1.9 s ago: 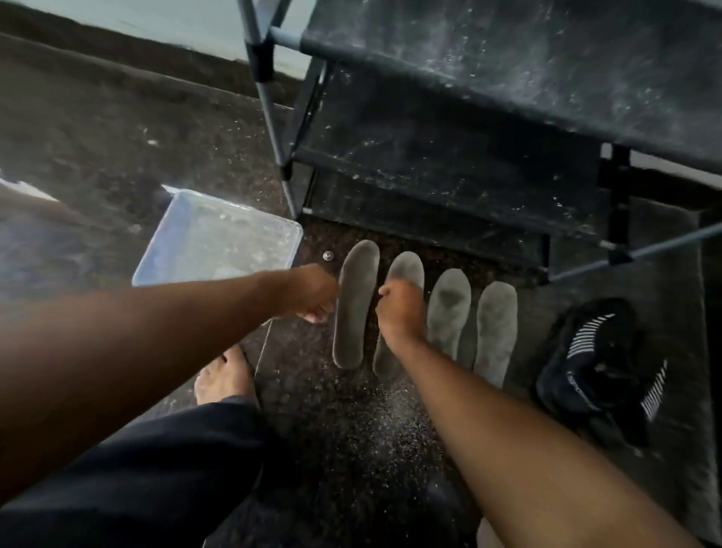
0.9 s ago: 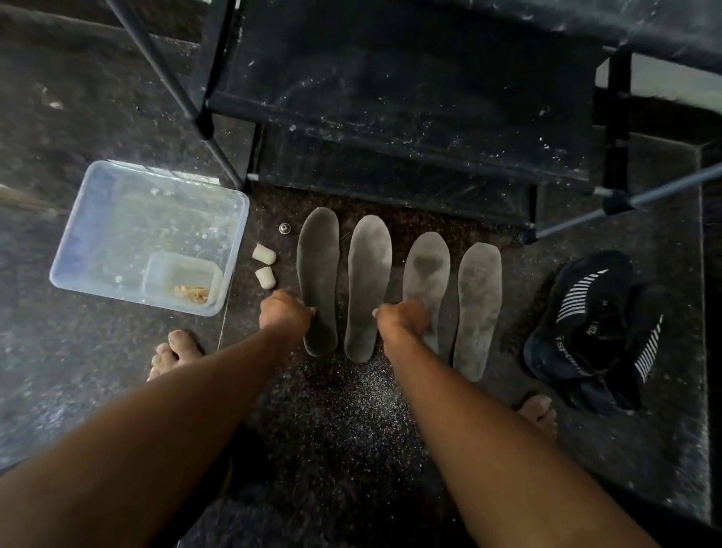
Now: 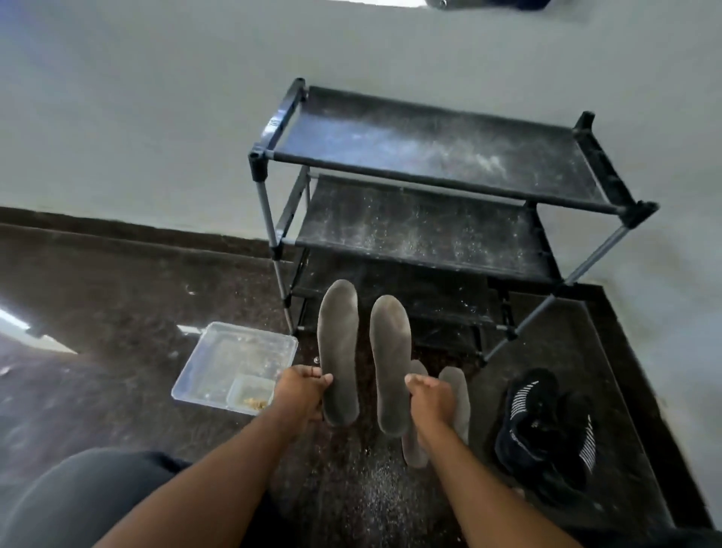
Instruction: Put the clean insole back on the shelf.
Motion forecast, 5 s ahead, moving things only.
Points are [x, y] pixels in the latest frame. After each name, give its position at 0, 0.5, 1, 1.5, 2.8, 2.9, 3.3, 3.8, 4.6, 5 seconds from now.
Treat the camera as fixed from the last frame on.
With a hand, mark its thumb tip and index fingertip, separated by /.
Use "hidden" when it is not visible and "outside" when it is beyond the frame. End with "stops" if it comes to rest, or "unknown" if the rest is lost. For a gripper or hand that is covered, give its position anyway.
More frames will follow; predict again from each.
dark gray insole: [338, 351] [349, 280] [351, 246] [352, 241] [354, 218] stops
dark gray insole: [390, 364] [405, 281] [397, 254] [398, 246] [394, 225] stops
light gray insole with dark stain: [414, 418] [414, 418] [414, 418] [414, 418] [414, 418] [414, 418] [414, 418] [414, 407] [409, 372] [444, 311]
light gray insole: [457, 403] [457, 403] [457, 403] [457, 403] [457, 403] [457, 403] [457, 403] [451, 412] [450, 378] [491, 319]
left hand: [333, 380]/[326, 383] [338, 302]/[338, 305] [341, 256]/[344, 266] [360, 282]/[363, 290] [397, 376]/[404, 381] [405, 400]/[405, 407] [405, 414]/[387, 416] [407, 408]/[392, 410] [396, 374]/[395, 373] [430, 314]/[430, 313]
right hand: [408, 375]/[404, 377] [418, 292]/[419, 292] [404, 261]/[406, 266] [395, 289]/[392, 295] [454, 389]/[456, 398] [460, 409]/[462, 420] [471, 430]/[484, 438] [462, 424]/[468, 429] [462, 392]/[465, 391] [504, 331]/[505, 329]

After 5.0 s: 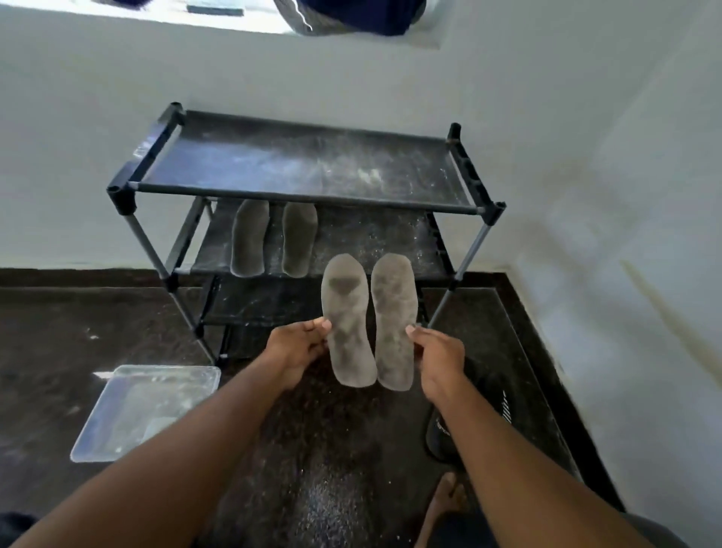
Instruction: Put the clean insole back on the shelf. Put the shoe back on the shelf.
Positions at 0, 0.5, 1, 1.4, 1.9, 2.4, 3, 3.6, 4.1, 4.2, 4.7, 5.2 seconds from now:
light gray insole with dark stain: [347, 320] [355, 277] [356, 273] [350, 270] [349, 254] [351, 245] stops
light gray insole: [394, 321] [393, 280] [392, 277] [394, 272] [394, 258] [393, 247] stops
black sneaker with white stripes: [442, 435] [442, 435] [442, 435] [442, 435] [442, 435] [442, 435] [442, 435] [457, 401] [454, 404] [457, 393] [532, 288] [559, 125]
black sneaker with white stripes: [499, 403] [499, 403] [499, 403] [499, 403] [499, 403] [499, 403] [499, 403] [493, 419] [491, 420] [495, 412] [586, 303] [626, 144]
left hand: [332, 326]/[334, 324] [343, 277]/[340, 278] [375, 295]/[375, 299] [361, 308]/[363, 310] [351, 288]/[356, 301] [353, 278]/[361, 289] [467, 418]/[468, 413] [468, 447]/[461, 439] [453, 443]/[454, 444] [457, 434]/[456, 433] [533, 354]/[536, 350] [551, 221]/[562, 222]
right hand: [402, 331]/[404, 329] [399, 284]/[402, 286] [401, 289]/[392, 300] [401, 310]/[401, 316] [396, 298]/[396, 304] [400, 277]/[397, 287] [499, 420]/[501, 426] [481, 451]/[481, 449] [477, 450]/[473, 449] [480, 441]/[478, 440] [578, 368]/[565, 357] [621, 231]/[625, 228]

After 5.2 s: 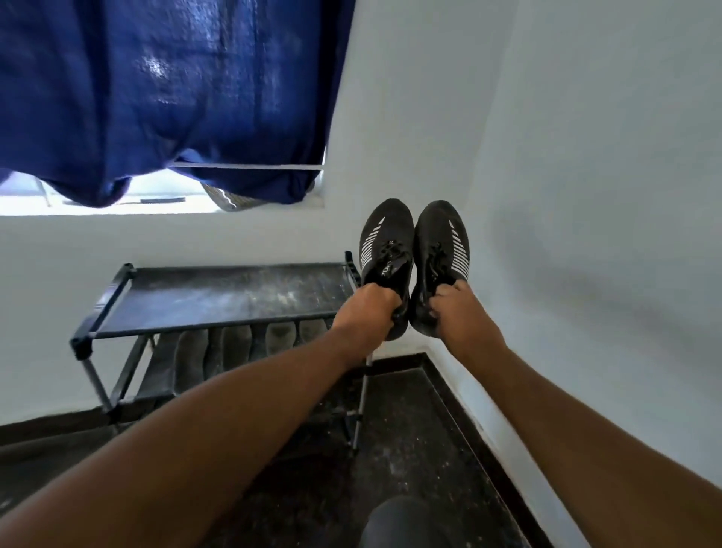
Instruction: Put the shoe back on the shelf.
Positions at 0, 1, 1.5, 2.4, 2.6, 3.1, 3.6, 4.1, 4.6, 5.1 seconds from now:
black sneaker with white stripes: [387, 260] [227, 275] [230, 275] [230, 284] [230, 284] [230, 284] hidden hidden hidden hidden
black sneaker with white stripes: [440, 260] [276, 273] [271, 271] [287, 275] [287, 275] [287, 275] hidden hidden hidden hidden
small white cylindrical piece: outside outside outside outside outside outside outside outside [159, 538] [148, 527]
small white cylindrical piece: outside outside outside outside outside outside outside outside outside [106, 540]
left hand: [382, 319]/[389, 318] [212, 286]/[216, 287] [219, 295]/[220, 262] [94, 417]/[109, 413] [57, 459]/[72, 457] [82, 541]/[94, 530] outside outside outside outside/[120, 545]
right hand: [425, 317]/[428, 315] [270, 290]/[264, 288] [252, 286]/[245, 266] [153, 366]/[145, 371] [138, 411]/[136, 412] [157, 505]/[150, 510] outside outside [128, 546]/[125, 547] [157, 533]/[155, 528]

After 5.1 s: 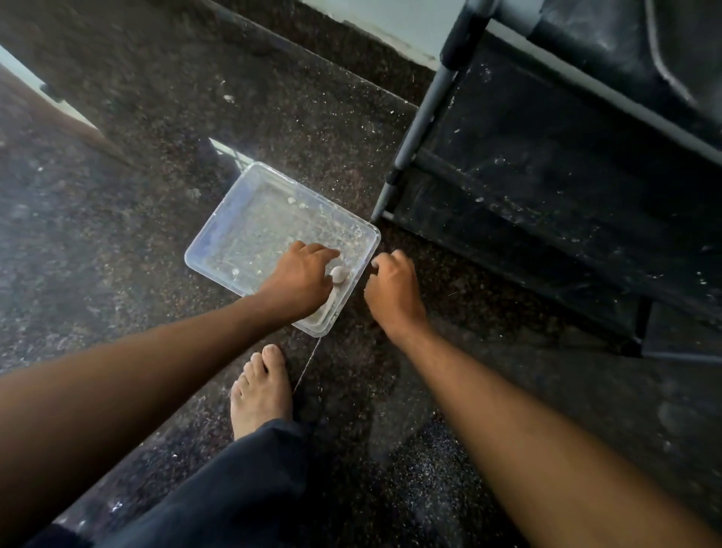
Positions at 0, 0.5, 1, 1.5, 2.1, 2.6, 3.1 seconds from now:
small white cylindrical piece: [378, 271] [379, 258] [368, 255] [353, 250] hidden hidden hidden
left hand: [327, 274]/[333, 251] [332, 269]/[338, 245] [288, 327]/[282, 293] [331, 284]/[345, 262] [351, 272]/[365, 246] [343, 271]/[362, 254] [337, 266]/[349, 248]
right hand: [377, 275]/[374, 264] [379, 266]/[381, 264] [355, 244]/[347, 238] [391, 261]/[388, 253] [388, 248]/[386, 244] [364, 229]/[360, 227] [356, 230]/[354, 231]

